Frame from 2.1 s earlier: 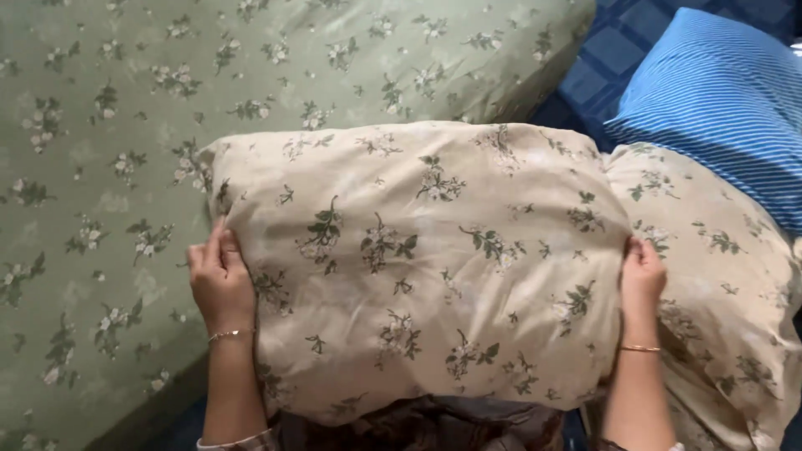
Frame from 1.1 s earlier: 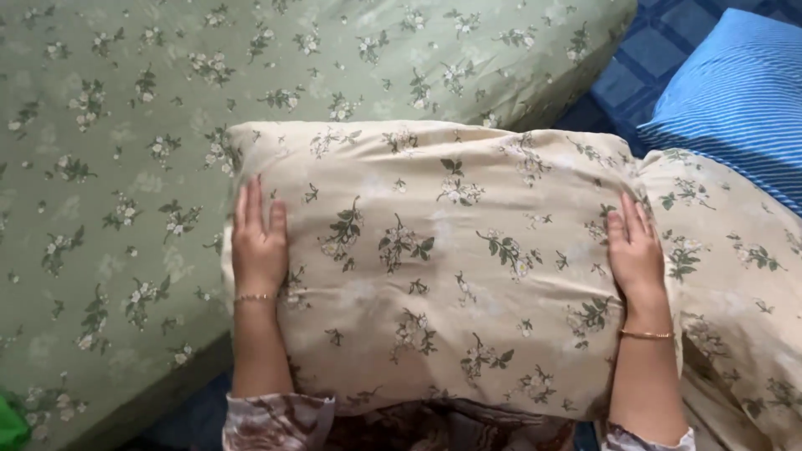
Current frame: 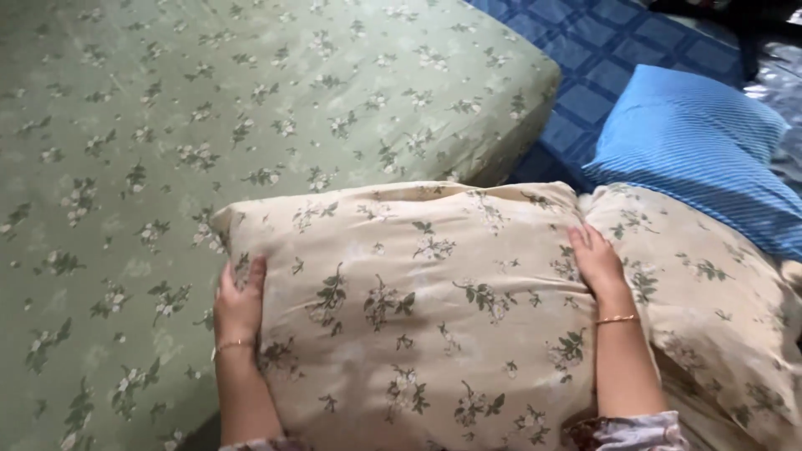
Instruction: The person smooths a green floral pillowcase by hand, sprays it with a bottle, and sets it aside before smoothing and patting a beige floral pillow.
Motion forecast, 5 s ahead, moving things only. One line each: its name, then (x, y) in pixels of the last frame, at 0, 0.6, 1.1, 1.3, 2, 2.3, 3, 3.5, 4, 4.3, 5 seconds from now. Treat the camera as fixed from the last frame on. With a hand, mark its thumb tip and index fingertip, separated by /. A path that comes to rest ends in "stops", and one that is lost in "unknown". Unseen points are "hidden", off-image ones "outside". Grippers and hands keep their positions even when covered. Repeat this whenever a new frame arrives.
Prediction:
beige floral pillow: (420, 319) (461, 346) (474, 332) (460, 318) (472, 326) (471, 317) (463, 319) (461, 316) (469, 322) (462, 318) (467, 312)
left hand: (265, 256)/(230, 257) (253, 238)/(239, 243) (285, 212)/(282, 213) (299, 217)/(295, 221) (443, 249)/(433, 226) (337, 207)/(327, 197) (410, 227)/(402, 207) (322, 197)/(302, 173) (416, 220)/(404, 206) (316, 216)/(301, 206) (418, 214)/(410, 198)
right hand: (568, 228)/(582, 220) (707, 275)/(709, 278) (720, 291)/(722, 301) (668, 271)/(674, 278) (515, 256)/(520, 254) (632, 252)/(641, 245) (511, 236)/(524, 222) (594, 224)/(617, 206) (503, 245)/(516, 239) (632, 252)/(646, 244) (514, 235)/(527, 230)

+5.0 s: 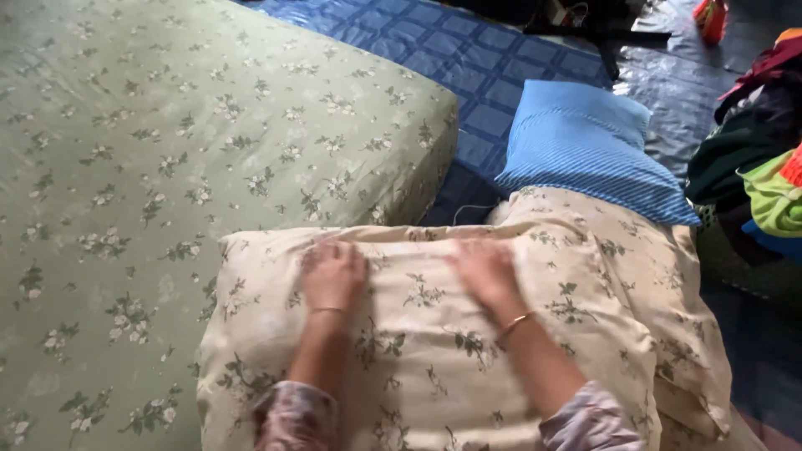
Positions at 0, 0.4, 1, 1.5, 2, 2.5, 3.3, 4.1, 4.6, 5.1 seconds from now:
beige floral pillow: (426, 345) (423, 348) (435, 354) (425, 347) (421, 348) (433, 353) (432, 356) (430, 362) (431, 359) (431, 349)
left hand: (359, 257)/(348, 243) (267, 269)/(250, 256) (393, 275)/(385, 261) (255, 258)/(234, 249) (352, 313)/(339, 287) (262, 341)/(230, 316) (252, 409)/(218, 387) (358, 424)/(347, 398) (256, 417)/(253, 415) (367, 277)/(352, 250)
right hand: (455, 259)/(466, 251) (549, 245)/(562, 232) (428, 284)/(434, 266) (529, 232)/(537, 214) (470, 303)/(469, 295) (529, 315)/(543, 290) (573, 370)/(585, 335) (464, 427)/(461, 394) (603, 338)/(617, 299) (476, 276)/(488, 247)

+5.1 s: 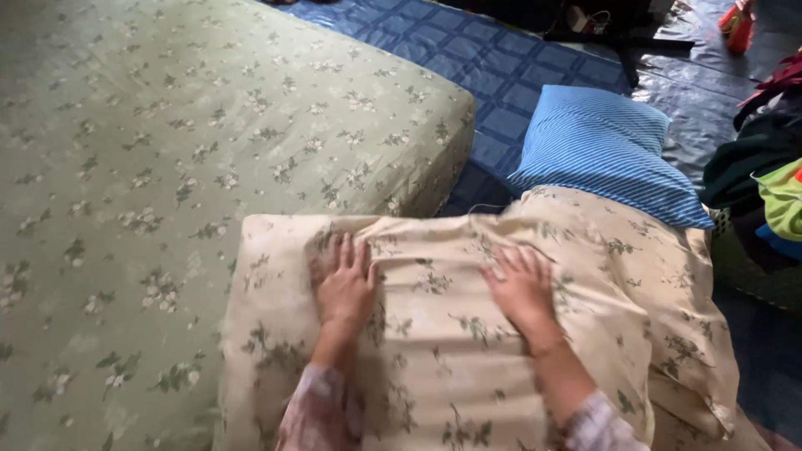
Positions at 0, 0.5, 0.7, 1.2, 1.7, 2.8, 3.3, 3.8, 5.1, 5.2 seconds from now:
beige floral pillow: (434, 336) (430, 337) (430, 337) (428, 338) (425, 339) (425, 339) (428, 337) (428, 346) (431, 348) (430, 352)
left hand: (375, 266)/(362, 241) (280, 258)/(251, 238) (354, 212)/(335, 183) (308, 263)/(293, 248) (366, 223)/(356, 199) (360, 222)/(358, 209) (298, 246)/(287, 234) (374, 222)/(365, 207) (417, 301)/(411, 272) (405, 300)/(399, 276)
right hand: (478, 268)/(491, 242) (558, 262)/(573, 235) (482, 216)/(488, 187) (512, 260)/(519, 247) (442, 231)/(446, 205) (437, 209)/(442, 190) (536, 243)/(541, 234) (451, 223)/(453, 203) (419, 297)/(417, 278) (426, 293)/(426, 273)

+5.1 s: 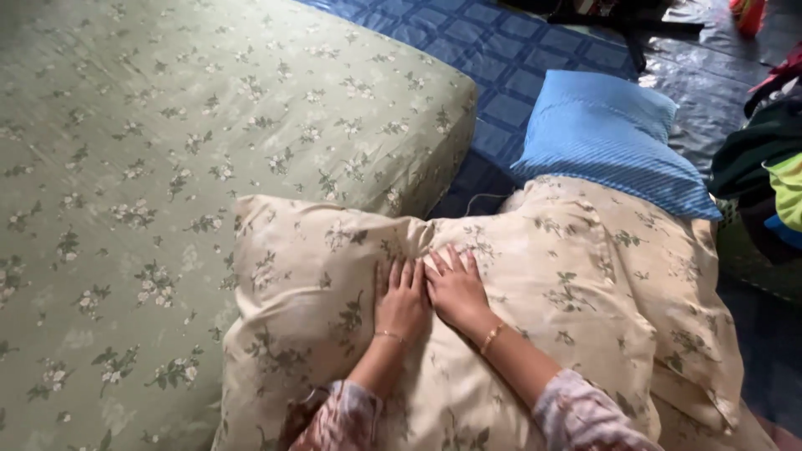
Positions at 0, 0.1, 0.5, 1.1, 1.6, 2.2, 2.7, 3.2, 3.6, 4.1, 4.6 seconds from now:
beige floral pillow: (439, 333) (438, 337) (437, 332) (437, 329) (436, 332) (442, 334) (442, 342) (446, 340) (440, 335) (443, 300) (435, 304)
left hand: (424, 284)/(419, 255) (412, 283)/(406, 259) (304, 294)/(276, 267) (427, 317)/(415, 285) (261, 344)/(229, 322) (407, 362)/(399, 327) (289, 376)/(253, 358) (409, 413)/(409, 381) (243, 405)/(216, 386) (439, 382)/(436, 346) (266, 423)/(229, 404)
right hand: (427, 281)/(425, 260) (435, 276)/(435, 255) (570, 275)/(582, 250) (446, 307)/(452, 277) (575, 302)/(592, 274) (468, 362)/(467, 328) (560, 335)/(573, 306) (457, 406)/(452, 368) (576, 336)/(587, 308) (440, 384)/(440, 342) (635, 317)/(632, 292)

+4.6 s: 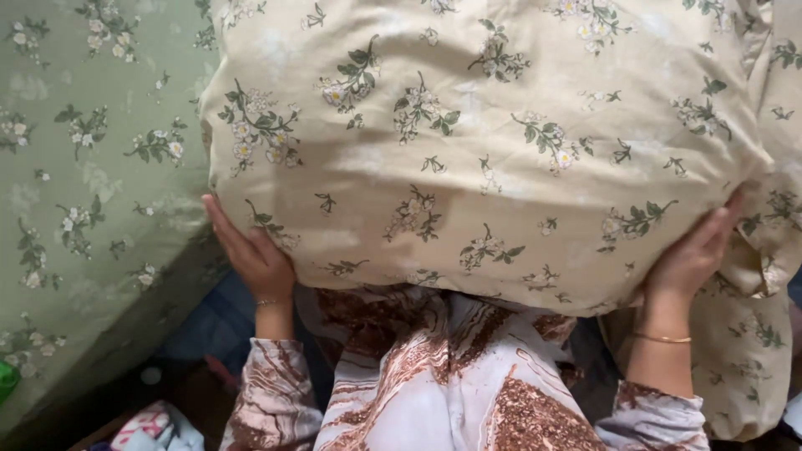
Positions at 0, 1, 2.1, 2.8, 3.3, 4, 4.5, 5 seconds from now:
beige floral pillow: (476, 140) (479, 144) (480, 171) (475, 165) (475, 167) (464, 178) (462, 184) (467, 177)
left hand: (256, 226)/(213, 197) (299, 60)/(244, 0) outside outside (440, 41)/(426, 7) outside (382, 26)/(369, 11) outside
right hand: (717, 211)/(723, 182) (700, 119)/(744, 85) (580, 6)/outside (677, 73)/(702, 52) (518, 70)/(531, 47) (573, 10)/outside (556, 76)/(559, 67) (577, 5)/outside

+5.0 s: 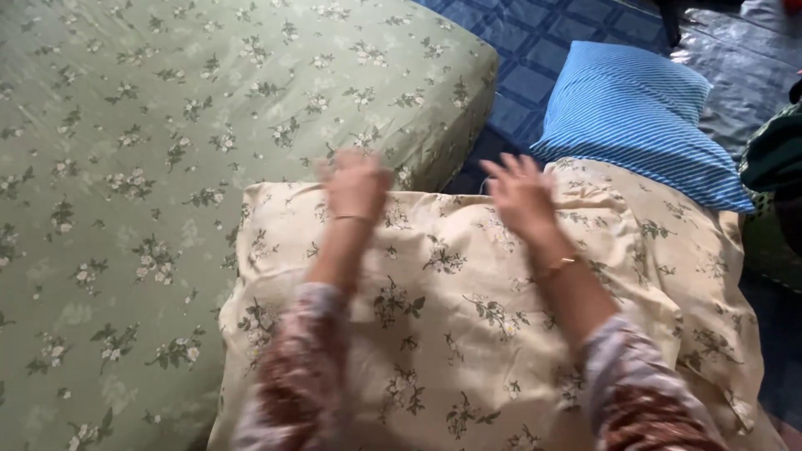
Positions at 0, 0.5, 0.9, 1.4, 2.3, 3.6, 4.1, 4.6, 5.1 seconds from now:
beige floral pillow: (449, 321) (449, 324) (448, 319) (457, 319) (451, 319) (450, 337) (446, 342) (445, 333) (443, 321)
left hand: (380, 179)/(373, 169) (363, 215)/(347, 206) (292, 194)/(270, 182) (432, 244)/(420, 220) (415, 273)/(406, 244) (309, 332)/(280, 298) (366, 352)/(342, 319) (358, 337)/(329, 301) (317, 362)/(283, 336)
right hand: (492, 183)/(488, 164) (512, 218)/(515, 215) (598, 202)/(606, 181) (462, 239)/(463, 218) (456, 270)/(460, 240) (581, 296)/(590, 266) (471, 350)/(481, 313) (536, 328)/(546, 292) (553, 345)/(568, 308)

